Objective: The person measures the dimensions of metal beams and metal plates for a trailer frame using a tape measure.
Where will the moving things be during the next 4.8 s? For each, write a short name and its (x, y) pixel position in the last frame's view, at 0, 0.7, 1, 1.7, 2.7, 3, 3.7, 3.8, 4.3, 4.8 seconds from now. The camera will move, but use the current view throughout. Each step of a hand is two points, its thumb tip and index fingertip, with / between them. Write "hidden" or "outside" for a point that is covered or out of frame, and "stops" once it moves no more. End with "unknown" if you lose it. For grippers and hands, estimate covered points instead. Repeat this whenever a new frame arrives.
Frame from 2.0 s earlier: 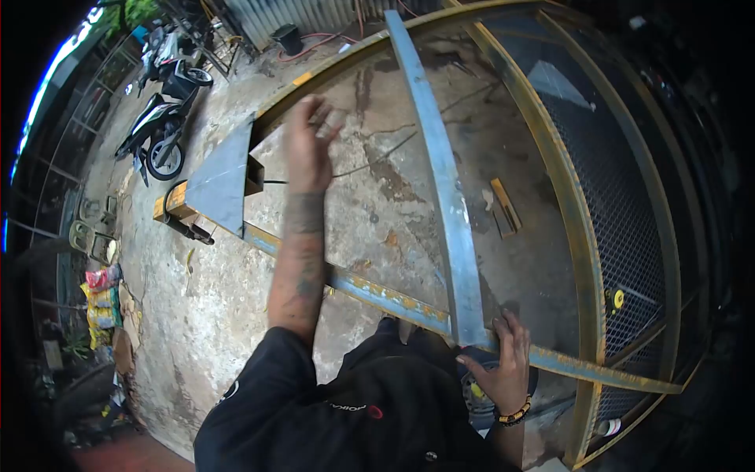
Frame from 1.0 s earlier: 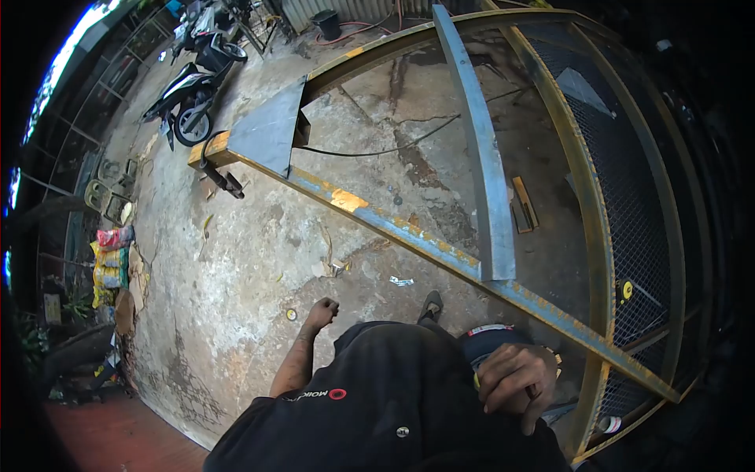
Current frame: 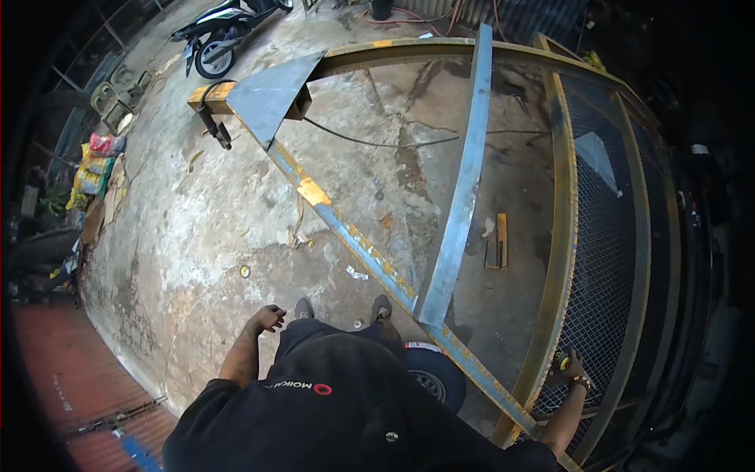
yellow and black tape measure: (565, 363) (620, 374) (301, 465) (141, 227) (166, 80) (198, 66) (289, 20) (303, 17) outside outside
left hand: (285, 311)/(283, 315) (299, 291)/(295, 291) (269, 289)/(271, 288) (133, 222)/(142, 223) (164, 73)/(167, 76) (194, 59)/(196, 61) outside outside outside (451, 8)/(446, 12)
right hand: (552, 376)/(571, 347) (606, 370)/(631, 358) (296, 459)/(325, 422) (128, 225)/(144, 216) (155, 78)/(169, 75) (190, 57)/(198, 65) (289, 9)/(293, 14) (306, 7)/(305, 13) (352, 1)/(351, 4) outside

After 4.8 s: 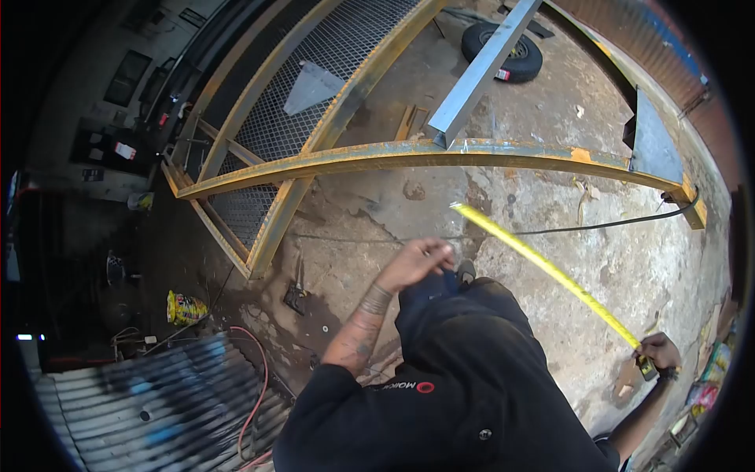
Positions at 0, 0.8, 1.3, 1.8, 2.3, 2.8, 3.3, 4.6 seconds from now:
yellow and black tape measure: (646, 366) (597, 183) (550, 164) (550, 172) (545, 177) (543, 174) (545, 177) (589, 232)
left hand: (447, 247)/(452, 251) (419, 88)/(421, 110) (401, 93)/(407, 99) (377, 99)/(388, 104) (372, 104)/(382, 107) (369, 106)/(381, 109) (368, 106)/(381, 111) (411, 84)/(421, 99)
right hand: (640, 349)/(638, 354) (584, 168)/(585, 182) (529, 145)/(532, 158) (530, 152)/(533, 163) (526, 157)/(529, 168) (524, 157)/(526, 168) (526, 159)/(527, 169) (586, 206)/(580, 213)

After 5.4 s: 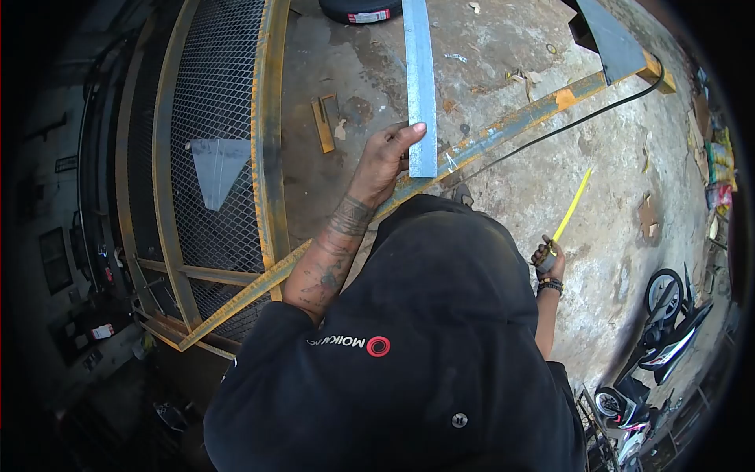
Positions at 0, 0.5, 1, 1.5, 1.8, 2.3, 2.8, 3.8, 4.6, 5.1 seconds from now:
yellow and black tape measure: (545, 260) (531, 270) (530, 265) (530, 261) (529, 259) (525, 264) (526, 256) hidden hidden hidden
blue-grey steel channel beam: (418, 53) (440, 58) (442, 57) (440, 55) (437, 53) (427, 5) outside (424, 19) stops
left hand: (417, 125)/(428, 137) (429, 126)/(437, 135) (428, 124)/(439, 135) (429, 120)/(441, 131) (431, 120)/(441, 130) (433, 122)/(438, 122) (432, 120)/(439, 127) (356, 107)/(391, 115) (450, 325)/(444, 316) (510, 378)/(505, 363)
right hand: (554, 240)/(544, 235) (536, 259)/(528, 257) (535, 254)/(526, 253) (535, 251)/(526, 251) (534, 248)/(524, 249) (528, 253)/(520, 253) (530, 242)/(521, 244) (507, 260)/(506, 255) (504, 258)/(494, 262) (555, 284)/(547, 287)

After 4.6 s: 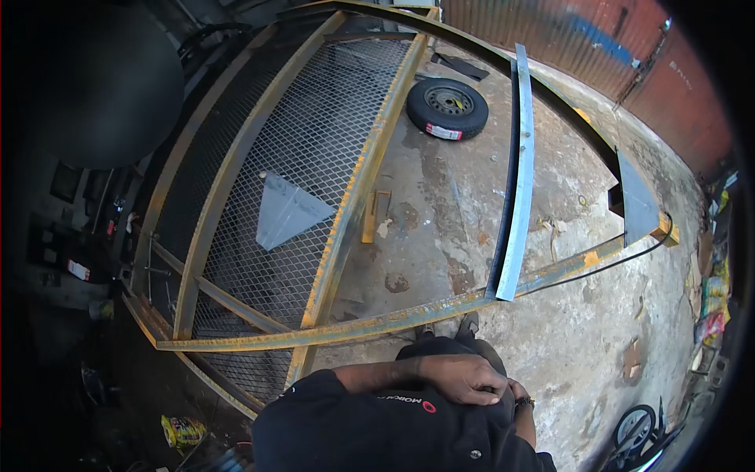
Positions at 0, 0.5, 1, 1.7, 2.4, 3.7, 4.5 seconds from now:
left hand: (495, 403)/(489, 398) (517, 454)/(512, 445) outside outside outside outside outside
right hand: (504, 379)/(494, 381) (541, 406)/(533, 408) (576, 430)/(569, 431) outside outside outside unknown

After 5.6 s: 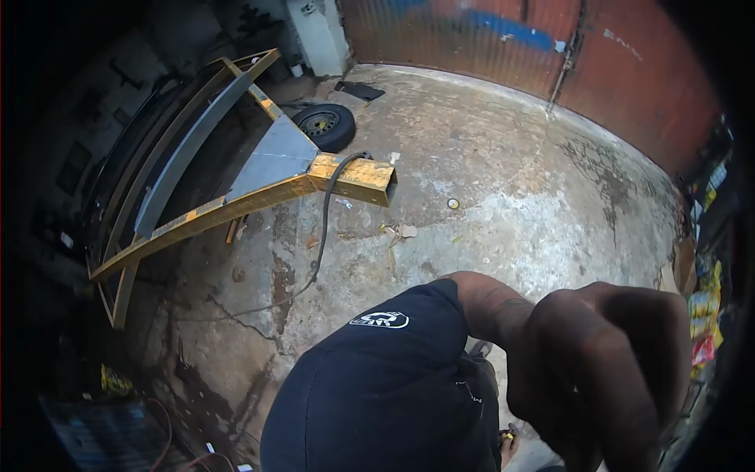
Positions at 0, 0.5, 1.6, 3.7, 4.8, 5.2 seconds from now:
yellow and black tape measure: (507, 438) hidden (351, 57) (248, 121) (253, 98) (258, 85)
left hand: outside/(626, 452) (588, 42)/(583, 34) (351, 46)/(353, 58) (245, 123)/(249, 122) (243, 94)/(249, 99) (250, 91)/(252, 92)
right hand: (521, 416)/(521, 405) (601, 196)/(593, 200) (352, 50)/(348, 60) (229, 108)/(231, 118) (230, 100)/(230, 104) (223, 100)/(221, 101)

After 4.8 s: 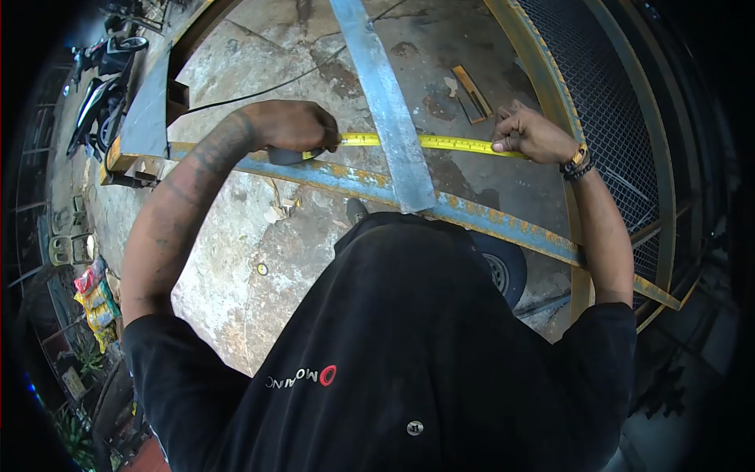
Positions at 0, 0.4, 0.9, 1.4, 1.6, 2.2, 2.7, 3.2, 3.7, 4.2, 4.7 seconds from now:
yellow and black tape measure: (293, 153) (264, 182) (225, 219) (213, 206) (217, 210) (226, 187) (232, 188) (228, 191) (220, 200) (221, 207) (121, 226)
left hand: (336, 142)/(329, 150) (291, 156)/(277, 156) (248, 195)/(238, 205) (250, 190)/(241, 196) (253, 197)/(244, 204) (246, 199)/(242, 209) (246, 205)/(244, 214) (247, 205)/(244, 218) (250, 200)/(245, 209) (247, 202)/(246, 209) (140, 203)/(135, 215)
right hand: (495, 149)/(495, 144) (549, 156)/(555, 153) (577, 155)/(581, 154) (581, 155)/(581, 149) (583, 156)/(581, 150) (578, 153)/(583, 147) (581, 154)/(582, 146) (578, 154)/(581, 148) (580, 155)/(580, 149) (581, 157)/(574, 146) (560, 185)/(557, 164)

